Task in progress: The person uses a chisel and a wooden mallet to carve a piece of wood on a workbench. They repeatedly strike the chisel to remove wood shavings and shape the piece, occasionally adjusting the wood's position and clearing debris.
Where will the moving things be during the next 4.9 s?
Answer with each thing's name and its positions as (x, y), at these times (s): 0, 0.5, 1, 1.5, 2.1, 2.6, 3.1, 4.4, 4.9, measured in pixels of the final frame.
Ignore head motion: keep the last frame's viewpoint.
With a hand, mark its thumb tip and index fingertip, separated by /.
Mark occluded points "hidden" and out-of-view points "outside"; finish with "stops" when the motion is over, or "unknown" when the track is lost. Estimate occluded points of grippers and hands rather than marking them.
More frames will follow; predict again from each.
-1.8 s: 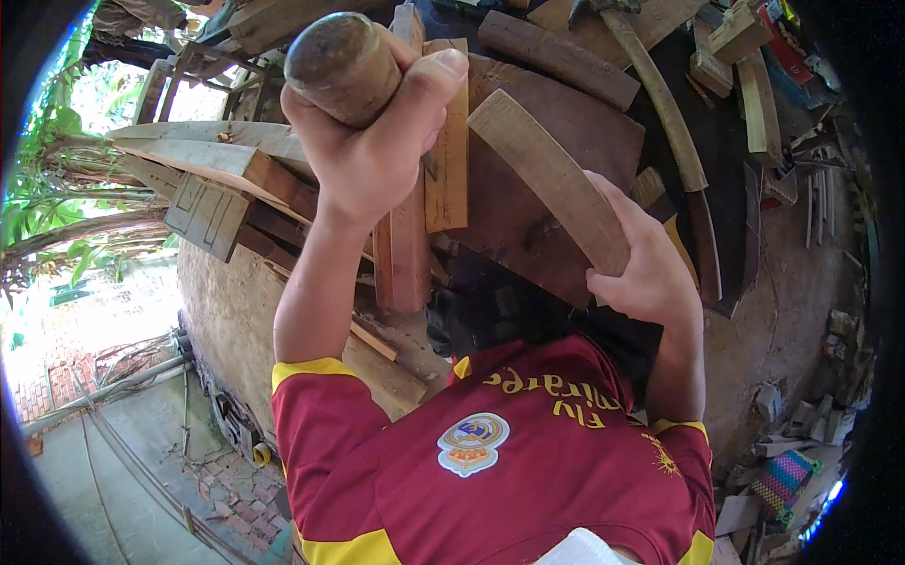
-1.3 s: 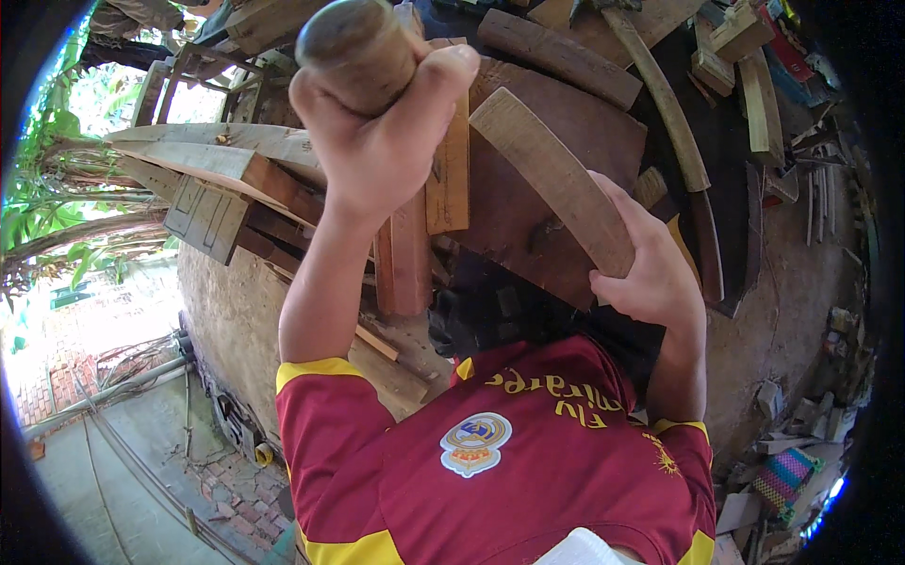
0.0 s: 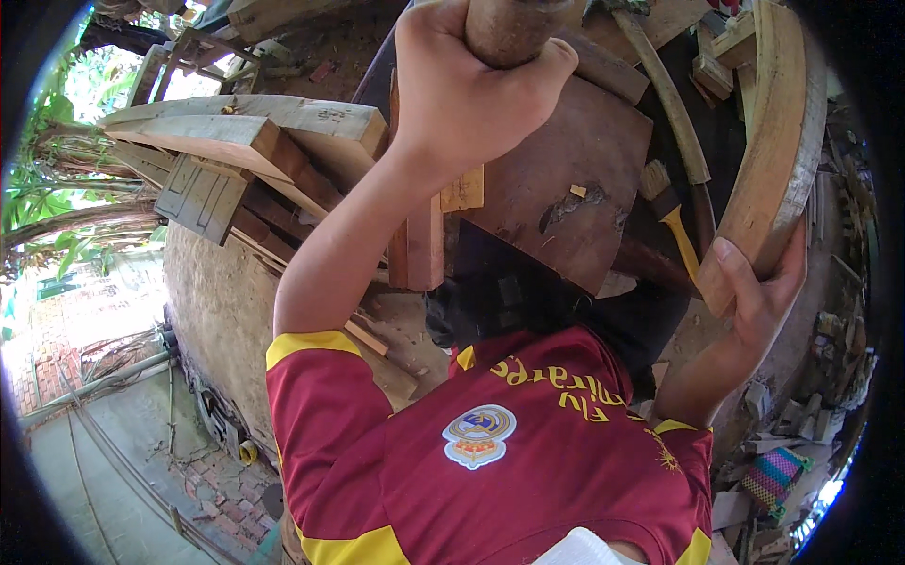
wooden-handled chisel: (505, 34) (534, 49) (569, 47) (661, 134) (697, 158) (696, 160) (685, 162) (665, 167) (657, 164)
wooden block mallet: (771, 155) (823, 212) (820, 168) (819, 253) (829, 280) (809, 200) (793, 194) (771, 220) (726, 193)
left hand: (548, 42)/(521, 69) (569, 62)/(559, 74) (593, 75)/(567, 66) (638, 155)/(627, 127) (660, 182)/(651, 142) (655, 185)/(645, 144) (644, 186)/(635, 150) (628, 185)/(622, 154) (628, 182)/(619, 153)
right hand: (727, 240)/(778, 186) (788, 202)/(840, 185) (732, 161)/(810, 127) (760, 261)/(817, 245) (781, 262)/(838, 259) (712, 245)/(779, 228) (704, 259)/(767, 240) (677, 271)/(740, 248) (674, 273)/(733, 242)

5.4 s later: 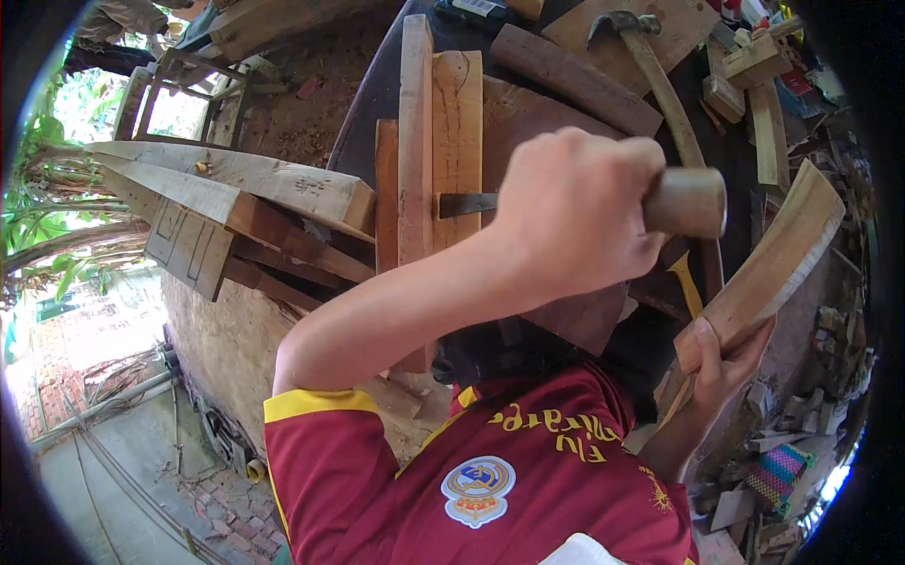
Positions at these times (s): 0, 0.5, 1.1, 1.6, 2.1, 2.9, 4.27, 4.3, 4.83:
wooden-handled chisel: (665, 203) (339, 62) (375, 39) (317, 70) (311, 78) (301, 87) (297, 86) (297, 86) (526, 37)
wooden block mallet: (771, 268) (743, 265) (741, 253) (735, 250) (733, 249) (728, 249) (724, 250) (724, 250) (829, 264)
left hand: (643, 216)/(630, 185) (449, 40)/(418, 74) (476, 31)/(445, 63) (427, 46)/(398, 73) (425, 52)/(391, 78) (403, 61)/(394, 78) (393, 53)/(376, 83) (398, 51)/(379, 84) (596, 57)/(565, 54)
right hand: (703, 322)/(763, 296) (684, 325)/(738, 295) (681, 318)/(736, 285) (679, 317)/(732, 280) (677, 318)/(730, 280) (674, 316)/(728, 280) (673, 316)/(726, 281) (673, 316)/(726, 281) (794, 278)/(845, 260)

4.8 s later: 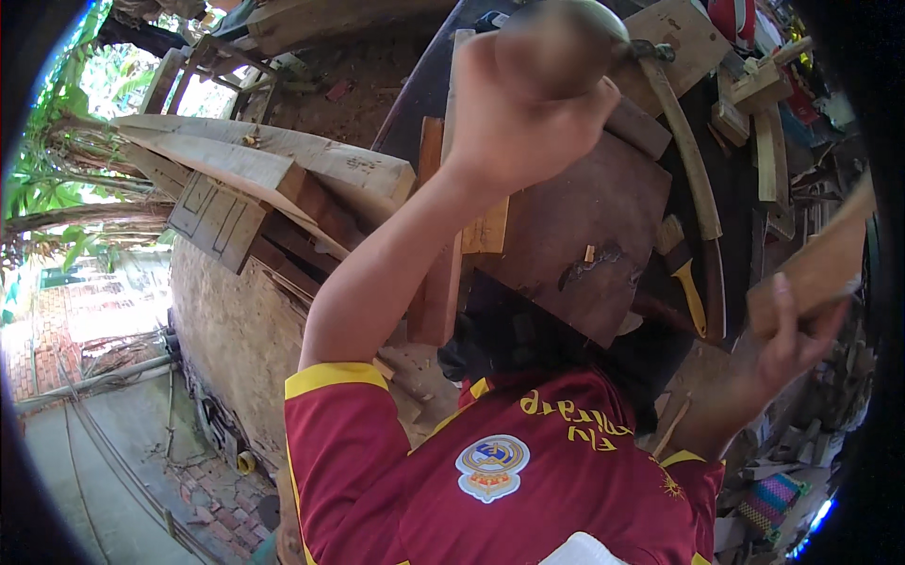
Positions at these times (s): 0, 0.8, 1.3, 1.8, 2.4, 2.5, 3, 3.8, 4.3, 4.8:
wooden-handled chisel: (549, 59) (512, 53) (438, 90) (462, 60) (488, 75) (518, 72) (618, 96) (702, 174) (706, 182) (682, 192)
wooden block mallet: (820, 266) (825, 260) (818, 264) (815, 266) (824, 262) (836, 268) (837, 226) (822, 286) (795, 273) (776, 244)
left hand: (605, 78)/(580, 75) (563, 68)/(549, 78) (513, 94)/(496, 110) (539, 74)/(515, 97) (552, 84)/(531, 103) (567, 88)/(548, 101) (635, 125)/(619, 102) (663, 201)/(657, 168) (665, 204)/(657, 177) (649, 209)/(643, 184)
right hand: (786, 280)/(836, 262) (804, 254)/(847, 240) (787, 264)/(834, 249) (782, 271)/(827, 257) (803, 262)/(846, 249) (826, 252)/(862, 244) (792, 216)/(852, 215) (788, 273)/(829, 266) (737, 263)/(784, 255) (698, 286)/(751, 260)

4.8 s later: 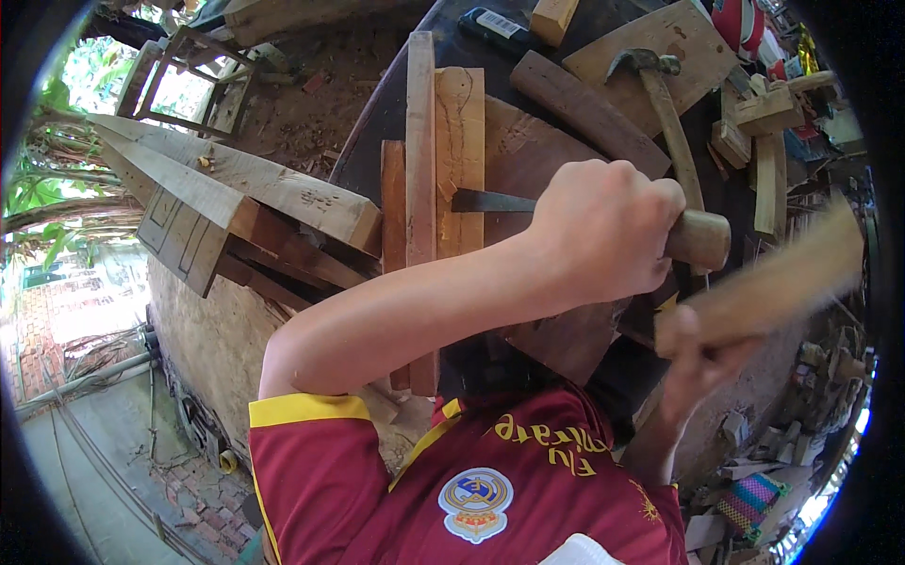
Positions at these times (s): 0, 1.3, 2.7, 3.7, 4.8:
wooden-handled chisel: (683, 236) (582, 88) (407, 61) (511, 273) (424, 144)
wooden block mallet: (771, 287) (771, 197) (681, 241) (666, 241) (663, 241)
yellowish wood piece with drawn pattern: (460, 162) (460, 162) (460, 162) (467, 175) (534, 256)
left hand: (645, 249)/(641, 222) (599, 115)/(567, 122) (528, 68)/(475, 97) (484, 293)/(482, 252) (512, 119)/(473, 154)
right hand: (685, 321)/(743, 298) (685, 265)/(750, 222) (649, 322)/(697, 273) (641, 324)/(691, 269) (641, 325)/(689, 269)

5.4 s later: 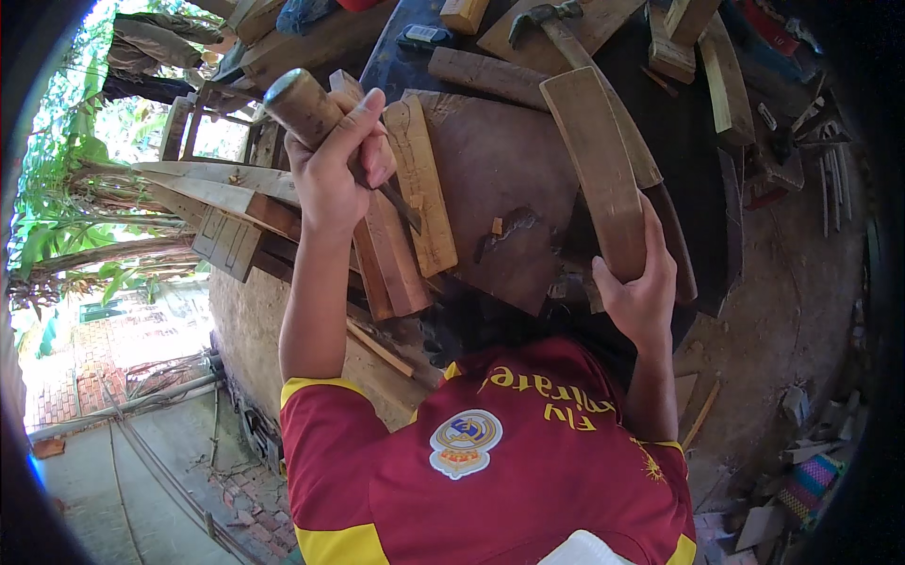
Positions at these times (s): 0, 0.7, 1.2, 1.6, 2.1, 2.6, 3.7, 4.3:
wooden-handled chisel: (320, 126) (310, 139) (292, 153) (301, 163) (276, 160) (288, 161) (364, 104) (464, 69)
wooden block mallet: (600, 165) (598, 167) (598, 167) (596, 168) (594, 167) (594, 167) (593, 166) (772, 105)
left hand: (369, 99)/(362, 128) (357, 112)/(346, 140) (337, 118)/(326, 143) (349, 137)/(341, 162) (320, 122)/(315, 150) (331, 121)/(325, 148) (424, 101)/(411, 123) (493, 95)/(471, 103)
right hand: (606, 259)/(637, 187) (605, 259)/(635, 187) (605, 258)/(635, 187) (605, 258)/(634, 186) (604, 258)/(631, 185) (604, 257)/(632, 185) (601, 255)/(631, 185) (711, 193)/(781, 151)

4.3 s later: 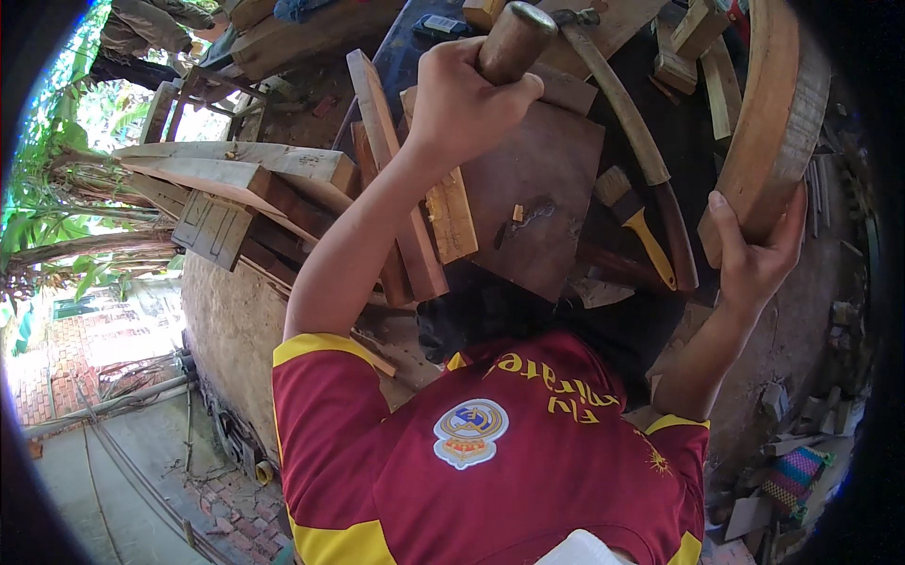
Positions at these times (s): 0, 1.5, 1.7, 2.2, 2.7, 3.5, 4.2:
wooden-handled chisel: (506, 56) (600, 161) (584, 139) (450, 42) (448, 53) (436, 62) (445, 70)
wooden block mallet: (775, 120) (784, 177) (773, 175) (766, 168) (767, 167) (781, 157) (794, 143)
left hand: (533, 85)/(507, 90) (583, 179)/(569, 158) (573, 154)/(559, 136) (479, 58)/(466, 71) (474, 67)/(461, 80) (470, 66)/(455, 87) (475, 75)/(456, 98)
right hand: (720, 191)/(780, 159) (723, 212)/(791, 193) (724, 212)/(786, 190) (720, 206)/(784, 176) (715, 210)/(779, 175) (722, 200)/(785, 170) (756, 146)/(826, 123)

